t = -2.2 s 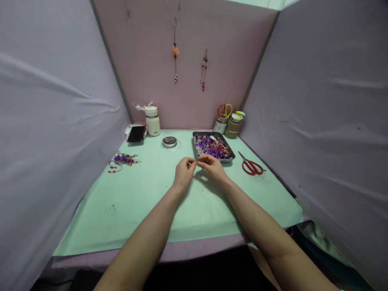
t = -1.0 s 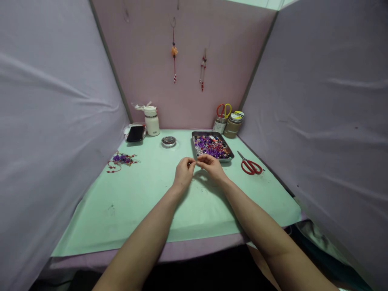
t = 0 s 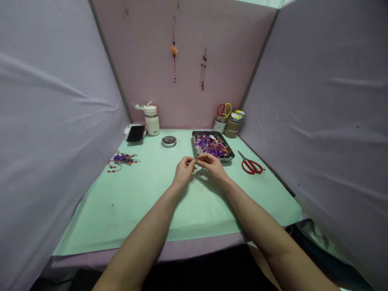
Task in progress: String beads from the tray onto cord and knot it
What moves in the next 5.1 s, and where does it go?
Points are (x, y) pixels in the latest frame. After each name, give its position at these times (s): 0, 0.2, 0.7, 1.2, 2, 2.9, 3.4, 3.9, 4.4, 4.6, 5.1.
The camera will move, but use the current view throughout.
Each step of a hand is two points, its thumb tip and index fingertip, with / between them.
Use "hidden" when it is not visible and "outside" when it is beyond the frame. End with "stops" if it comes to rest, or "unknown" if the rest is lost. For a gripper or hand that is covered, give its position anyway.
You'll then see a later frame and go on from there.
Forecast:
thin beaded cord: (196, 164) (196, 167) (196, 169) (195, 174) (195, 174) (198, 166) stops
right hand: (198, 162)/(199, 158) (197, 163)/(198, 158) (197, 165)/(196, 159) (216, 159)/(214, 160) (213, 163)/(211, 165) (200, 163)/(200, 166) stops

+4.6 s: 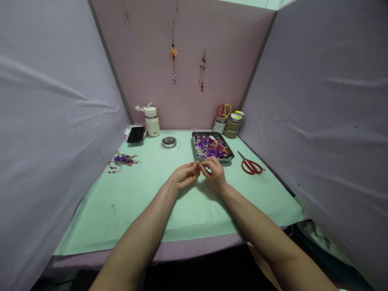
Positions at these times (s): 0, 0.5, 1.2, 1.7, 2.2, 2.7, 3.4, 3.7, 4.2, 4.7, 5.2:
right hand: (201, 166)/(200, 167) (200, 167)/(198, 168) (200, 167)/(199, 171) (200, 167)/(200, 169) (200, 167)/(199, 169) (201, 167)/(199, 169) (200, 167)/(200, 170) (200, 167)/(200, 170) (201, 167)/(200, 170) (200, 168)/(202, 172) (210, 164)/(211, 167)

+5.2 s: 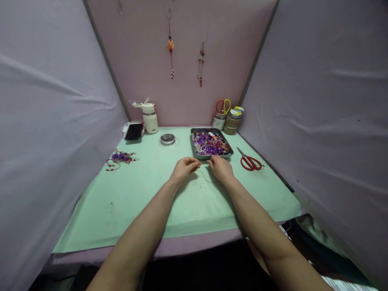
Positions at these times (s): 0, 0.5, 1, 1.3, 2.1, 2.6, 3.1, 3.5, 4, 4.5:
left hand: (202, 162)/(200, 163) (202, 166)/(200, 169) (201, 165)/(201, 166) (202, 168)/(200, 169) (193, 166)/(195, 166) (198, 169)/(199, 167) (203, 166)/(203, 164) (198, 162)/(197, 163) stops
right hand: (209, 160)/(210, 164) (201, 164)/(197, 164) (200, 164)/(199, 165) (200, 165)/(200, 168) (219, 147)/(218, 150) (220, 147)/(219, 149) (219, 147)/(218, 150) (205, 157)/(205, 159) (196, 162)/(198, 164) (195, 154)/(197, 157)

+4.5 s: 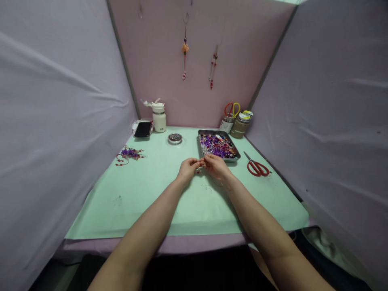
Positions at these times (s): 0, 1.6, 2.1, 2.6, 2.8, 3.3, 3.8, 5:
left hand: (202, 163)/(201, 163) (202, 160)/(199, 159) (205, 165)/(204, 164) (207, 168)/(207, 166) (208, 168)/(205, 168) (207, 167)/(205, 167) stops
right hand: (203, 156)/(204, 159) (206, 159)/(208, 160) (207, 157)/(209, 157) (207, 157)/(209, 158) (207, 159)/(208, 158) (210, 154)/(210, 155) (204, 159)/(207, 167) (207, 158)/(209, 164)

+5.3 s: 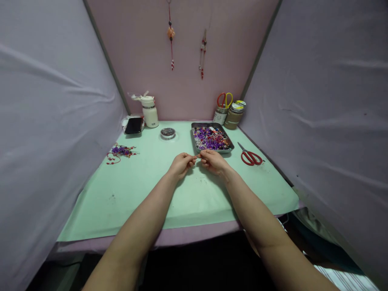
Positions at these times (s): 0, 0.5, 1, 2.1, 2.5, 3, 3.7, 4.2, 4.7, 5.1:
left hand: (196, 157)/(193, 158) (197, 157)/(193, 158) (196, 154)/(193, 156) (197, 157)/(194, 159) (198, 156)/(196, 158) (194, 153)/(193, 155) (185, 152)/(185, 150) (193, 157)/(196, 155) (197, 160)/(196, 163) (197, 162)/(193, 156)

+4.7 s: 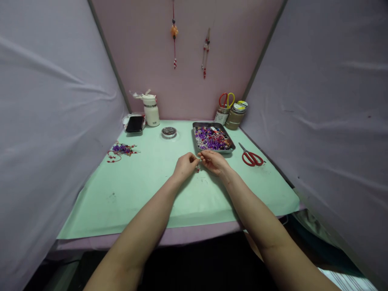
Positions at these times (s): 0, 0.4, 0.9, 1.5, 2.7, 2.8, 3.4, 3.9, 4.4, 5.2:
thin beaded cord: (198, 162) (197, 160) (198, 164) (196, 162) (198, 167) (198, 167) (196, 169) stops

